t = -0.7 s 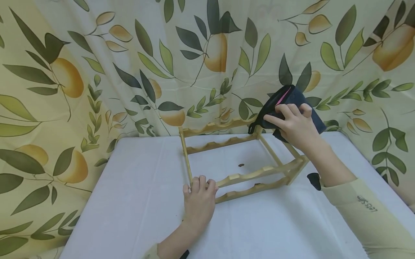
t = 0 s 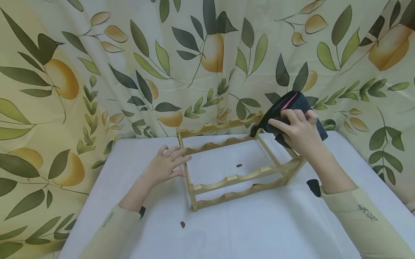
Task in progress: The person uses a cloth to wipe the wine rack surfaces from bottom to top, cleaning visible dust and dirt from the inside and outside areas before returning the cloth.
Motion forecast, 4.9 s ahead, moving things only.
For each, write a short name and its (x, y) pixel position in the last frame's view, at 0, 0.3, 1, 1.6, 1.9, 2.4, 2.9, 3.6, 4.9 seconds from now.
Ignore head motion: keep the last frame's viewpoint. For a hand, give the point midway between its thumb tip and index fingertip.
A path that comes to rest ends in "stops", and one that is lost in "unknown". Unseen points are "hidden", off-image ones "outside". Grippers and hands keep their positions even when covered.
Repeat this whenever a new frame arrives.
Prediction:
wooden wine rack: (235, 162) (235, 162) (239, 165) (243, 167) (239, 167) (230, 166) (228, 168) (228, 168) (245, 170)
dark blue cloth: (294, 118) (296, 118) (303, 118) (305, 120) (302, 120) (299, 120) (296, 121) (295, 121) (273, 110)
left hand: (195, 165) (195, 162) (206, 181) (219, 191) (216, 193) (220, 199) (227, 202) (194, 186) (225, 210)
right hand: (282, 126) (283, 125) (292, 123) (294, 124) (291, 125) (289, 125) (286, 125) (285, 126) (265, 116)

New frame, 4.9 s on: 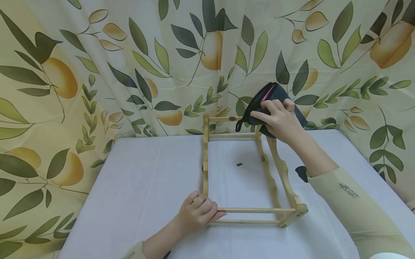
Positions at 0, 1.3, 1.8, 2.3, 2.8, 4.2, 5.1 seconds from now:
dark blue cloth: (274, 109) (249, 115) (248, 116) (249, 117) (253, 117) (259, 116) (260, 117)
left hand: (225, 210) (218, 204) stops
right hand: (265, 115) (241, 122) (236, 125) (241, 124) (242, 124) (244, 122) (244, 121)

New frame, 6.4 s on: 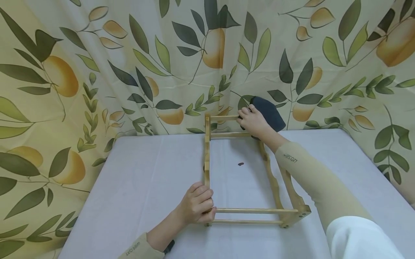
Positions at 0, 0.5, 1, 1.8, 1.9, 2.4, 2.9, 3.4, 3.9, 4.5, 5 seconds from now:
wooden wine rack: (247, 169) (247, 169) (246, 169) (246, 169) (247, 170) (247, 170) (245, 168) (239, 165) stops
dark blue cloth: (263, 116) (258, 115) (263, 116) (263, 112) (264, 110) (283, 112) (304, 119) (310, 125) (314, 126) (316, 128) (319, 131)
left hand: (217, 206) (218, 206) (217, 206) (219, 206) (219, 206) (220, 207) (221, 208) (230, 212) (249, 211) (226, 185) (207, 156)
right hand: (249, 121) (244, 122) (248, 121) (245, 115) (246, 113) (262, 114) (282, 119) (292, 124) (295, 124) (297, 124) (300, 128)

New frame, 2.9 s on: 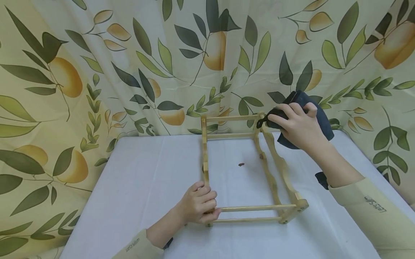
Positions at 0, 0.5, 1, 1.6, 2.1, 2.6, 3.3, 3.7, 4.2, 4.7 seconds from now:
wooden wine rack: (245, 168) (240, 164) (239, 163) (238, 163) (239, 163) (238, 164) (233, 168) (230, 166) (229, 161) (228, 156)
dark blue cloth: (303, 120) (309, 126) (313, 127) (315, 128) (318, 131) (319, 132) (322, 132) (323, 132) (322, 132) (316, 134)
left hand: (222, 207) (230, 210) (249, 210) (227, 184) (208, 156) (207, 160) (208, 172) (214, 176) (220, 176) (225, 174)
right hand: (282, 120) (291, 124) (294, 125) (297, 125) (299, 129) (301, 130) (304, 129) (305, 129) (304, 129) (299, 132)

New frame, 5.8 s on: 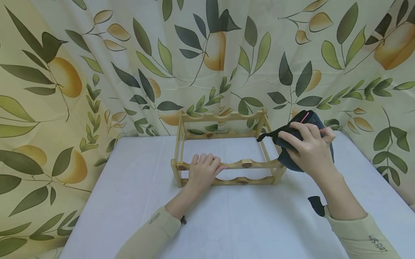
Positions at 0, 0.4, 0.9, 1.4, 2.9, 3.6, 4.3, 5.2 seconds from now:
dark blue cloth: (304, 140) (301, 144) (278, 163) (266, 165) (274, 165) (267, 165) (257, 163) (261, 164)
left hand: (227, 164) (227, 163) (192, 155) (185, 157) stops
right hand: (287, 138) (285, 142) (264, 170) (250, 177) (254, 172) (248, 173) (239, 169) (243, 169)

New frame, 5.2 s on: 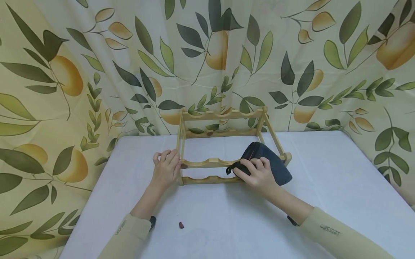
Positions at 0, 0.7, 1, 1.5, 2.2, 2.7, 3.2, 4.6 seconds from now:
dark blue cloth: (263, 164) (272, 169) (274, 180) (271, 184) (264, 182) (263, 182) (263, 182) (278, 185)
right hand: (245, 169) (253, 174) (255, 187) (252, 192) (246, 187) (241, 185) (241, 188) (256, 185)

